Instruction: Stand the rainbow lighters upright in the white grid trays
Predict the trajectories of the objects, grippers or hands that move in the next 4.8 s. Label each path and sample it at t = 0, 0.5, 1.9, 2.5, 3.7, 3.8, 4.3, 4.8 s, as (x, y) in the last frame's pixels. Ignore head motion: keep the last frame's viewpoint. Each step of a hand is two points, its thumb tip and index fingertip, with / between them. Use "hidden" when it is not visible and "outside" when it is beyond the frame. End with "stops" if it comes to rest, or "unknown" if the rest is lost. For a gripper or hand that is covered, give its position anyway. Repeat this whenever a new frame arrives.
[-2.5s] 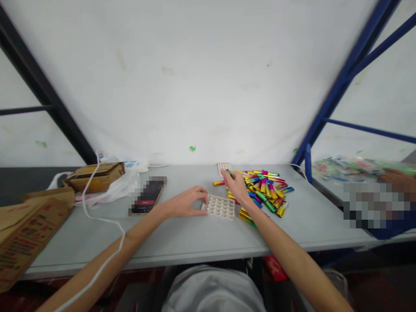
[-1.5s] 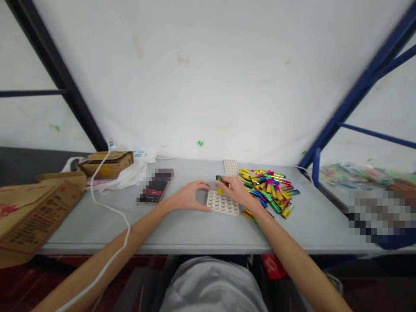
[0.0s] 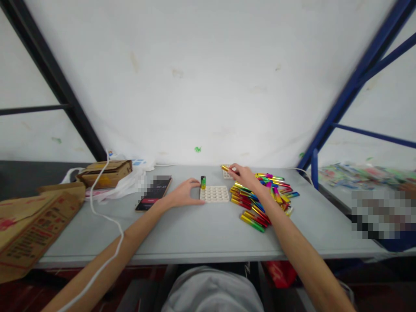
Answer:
white grid tray: (214, 194) (223, 191) stops
red and gold lighter: (228, 170) (231, 175) (222, 182) (214, 183) stops
green and gold lighter: hidden hidden hidden hidden (244, 179) (244, 179) (234, 177) (229, 180)
left hand: (205, 203)/(204, 187) (215, 198)/(215, 184) stops
right hand: (229, 172)/(228, 171) (229, 167)/(227, 173) (220, 176)/(224, 184) (214, 182)/(216, 183) (241, 183)/(243, 183) (240, 180)/(242, 180) (228, 175)/(231, 174) (225, 173)/(223, 182)

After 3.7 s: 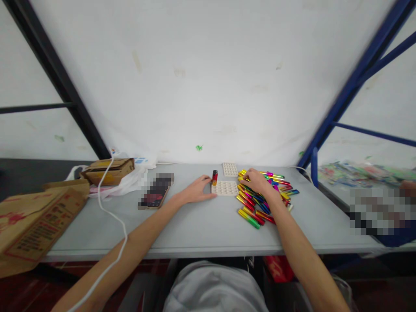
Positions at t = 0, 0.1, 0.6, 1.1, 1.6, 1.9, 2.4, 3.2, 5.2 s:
green and gold lighter: (245, 178) (245, 178) (235, 175) (230, 179) (231, 179) (229, 177) (218, 182) stops
right hand: (241, 182)/(244, 181) (241, 179)/(242, 178) (229, 174)/(232, 172) (226, 171)/(225, 180) (225, 177)/(230, 185) (223, 174)/(227, 183) (217, 180)/(221, 186) (227, 175)/(229, 178) (232, 169)/(229, 174)

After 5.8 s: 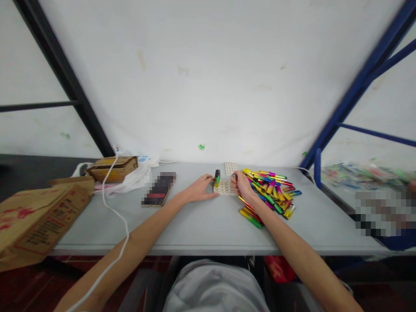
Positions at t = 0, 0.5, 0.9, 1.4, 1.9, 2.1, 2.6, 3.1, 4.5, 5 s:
dark-topped gold lighter: (235, 179) (230, 180) (223, 182) (217, 185) stops
blue and gold lighter: hidden hidden hidden hidden hidden hidden (251, 176) (243, 172) (235, 178) (235, 179)
right hand: (233, 171)/(236, 181) (230, 169)/(223, 176) (222, 178)/(223, 180) (218, 182)/(217, 183) (244, 172)/(245, 170) (255, 176)/(257, 175) (248, 172)/(249, 175) (240, 171)/(237, 168) (232, 171)/(231, 184) (233, 171)/(235, 184)

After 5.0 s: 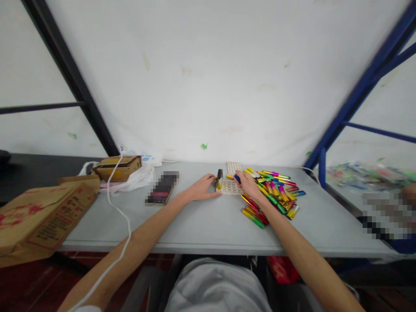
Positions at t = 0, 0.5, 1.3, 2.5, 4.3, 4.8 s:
blue and gold lighter: (238, 179) (227, 186) (220, 186) stops
dark-topped gold lighter: hidden hidden hidden (251, 176) (235, 176) (228, 179)
right hand: (236, 170)/(238, 184) (225, 180)/(228, 184) (217, 185)/(223, 186) (252, 178)/(255, 180) (233, 171)/(233, 179) (228, 177)/(231, 182)

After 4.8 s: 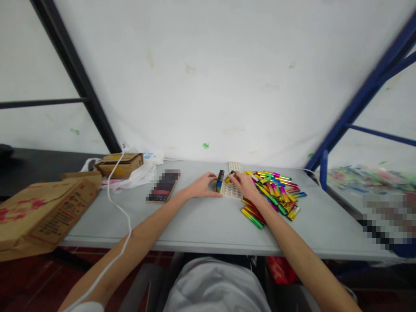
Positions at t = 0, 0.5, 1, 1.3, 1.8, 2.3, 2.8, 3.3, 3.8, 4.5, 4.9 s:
red and gold lighter: hidden hidden (237, 178) (237, 177) (240, 165) (243, 170) (244, 174) (243, 172) (234, 178) (225, 180) (225, 180)
right hand: (229, 176)/(232, 181) (225, 179)/(227, 180) (237, 180)/(238, 177) (237, 177)/(238, 177) (240, 168)/(242, 166) (242, 165)/(240, 171) (238, 168)/(241, 178) (238, 168)/(241, 177) (232, 173)/(236, 181) (229, 178)/(234, 180) (250, 176)/(251, 175)

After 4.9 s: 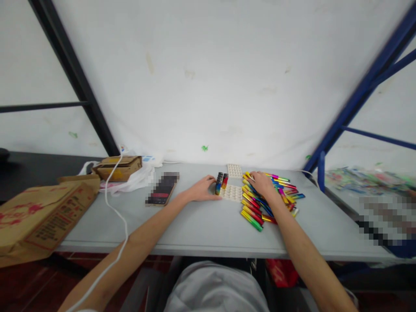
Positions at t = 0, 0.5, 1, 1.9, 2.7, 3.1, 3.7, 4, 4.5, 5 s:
dark-topped gold lighter: (250, 177) (241, 170) (239, 174) (234, 179) (224, 186) stops
shiny rainbow lighter: hidden hidden hidden hidden hidden (249, 178) (248, 178) (249, 178) (245, 177) (237, 174)
right hand: (249, 178)/(250, 177) (242, 172)/(243, 167) (239, 168)/(235, 173) (232, 175)/(235, 182) (223, 186)/(228, 190) (244, 174)/(246, 175) (245, 184)/(248, 185) (245, 183)/(247, 186) (242, 171)/(240, 174) (235, 174)/(233, 176)

